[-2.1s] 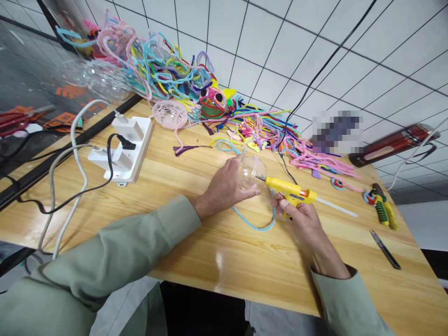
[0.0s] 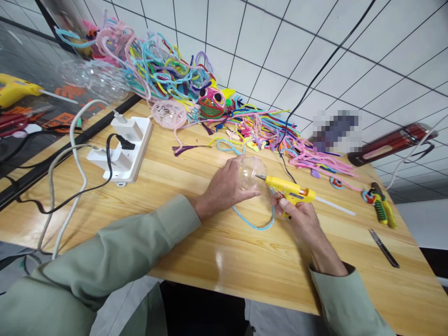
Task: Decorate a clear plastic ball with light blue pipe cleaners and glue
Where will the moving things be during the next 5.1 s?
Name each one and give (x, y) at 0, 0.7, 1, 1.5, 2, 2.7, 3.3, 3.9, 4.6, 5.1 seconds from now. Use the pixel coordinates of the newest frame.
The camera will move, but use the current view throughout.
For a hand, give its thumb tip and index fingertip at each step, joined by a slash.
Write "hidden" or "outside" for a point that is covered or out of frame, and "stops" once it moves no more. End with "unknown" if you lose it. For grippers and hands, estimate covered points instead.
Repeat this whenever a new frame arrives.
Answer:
clear plastic ball: (251, 175) (251, 175) (251, 175) (252, 175) (251, 175) (252, 175) (252, 175) (253, 175) (247, 170) (243, 165)
yellow hot glue gun: (290, 189) (289, 189) (288, 188) (291, 189) (289, 189) (288, 189) (288, 190) (290, 189) (334, 186) (308, 201)
left hand: (257, 193)/(248, 156) (257, 195)/(248, 156) (257, 195)/(249, 157) (257, 195)/(249, 157) (258, 195)/(249, 156) (257, 195)/(249, 157) (257, 195)/(248, 157) (257, 195)/(249, 157) (254, 188)/(242, 152) (251, 182)/(235, 149)
right hand: (280, 198)/(274, 199) (278, 198)/(273, 198) (278, 199)/(272, 198) (279, 198)/(273, 197) (279, 198)/(273, 197) (279, 198)/(272, 198) (278, 199)/(272, 199) (279, 198)/(273, 198) (312, 195)/(306, 191) (311, 211)/(305, 194)

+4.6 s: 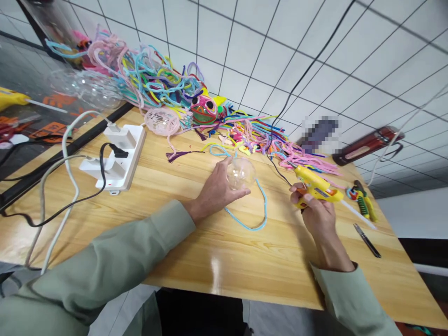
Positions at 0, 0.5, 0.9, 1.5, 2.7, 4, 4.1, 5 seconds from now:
clear plastic ball: (240, 174) (236, 169) (237, 168) (242, 174) (248, 185) stops
yellow hot glue gun: (317, 186) (297, 201) (308, 200) stops
light blue pipe cleaner: (260, 227) (260, 227) (260, 227) (263, 199) (268, 194) (269, 193) (269, 194) (268, 199)
left hand: (248, 191)/(235, 156) (244, 185)/(228, 154) (244, 185)/(230, 153) (240, 191)/(246, 158) (247, 201)/(255, 173) (256, 202)/(258, 176) (254, 197)/(258, 176) (251, 194)/(257, 174)
right hand: (300, 195)/(295, 191) (302, 210)/(295, 194) (277, 214)/(272, 206) (262, 200)/(260, 202) (255, 192)/(256, 195) (255, 191)/(258, 191) (256, 191)/(258, 192) (263, 185)/(263, 188)

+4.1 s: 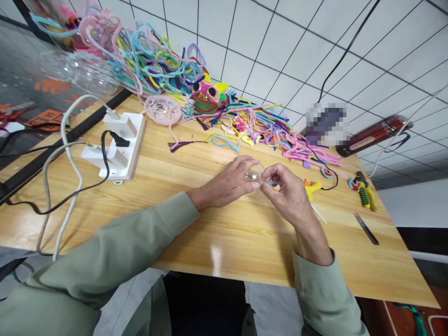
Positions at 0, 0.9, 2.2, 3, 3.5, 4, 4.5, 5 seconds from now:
light blue pipe cleaner: (274, 183) (272, 188) (282, 180) stops
right hand: (260, 180)/(263, 181) (267, 174)/(267, 177) stops

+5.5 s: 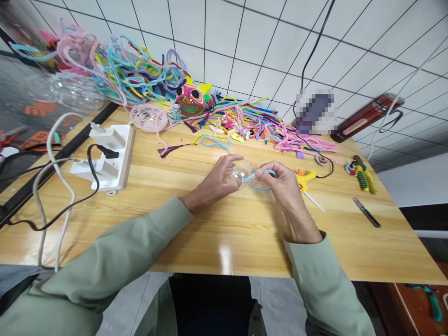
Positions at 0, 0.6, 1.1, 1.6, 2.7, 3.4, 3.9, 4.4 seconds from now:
clear plastic ball: (242, 173) (242, 174) (241, 172) (241, 173) (241, 173) (240, 173) (241, 172) (234, 167)
light blue pipe cleaner: (270, 172) (271, 173) (267, 173) (267, 174) (266, 176) (265, 175) (265, 175) (261, 161)
left hand: (242, 184)/(244, 160) (242, 184)/(243, 159) (243, 183)/(244, 159) (243, 183)/(244, 159) (242, 183)/(244, 159) (241, 183)/(243, 159) (244, 177)/(243, 158) (239, 169)/(233, 151)
right hand: (255, 171)/(258, 174) (255, 171)/(258, 174) (251, 177)/(256, 177) (252, 175)/(254, 176) (250, 176)/(256, 178) (248, 176)/(255, 178) (251, 173)/(256, 174) (254, 169)/(255, 183)

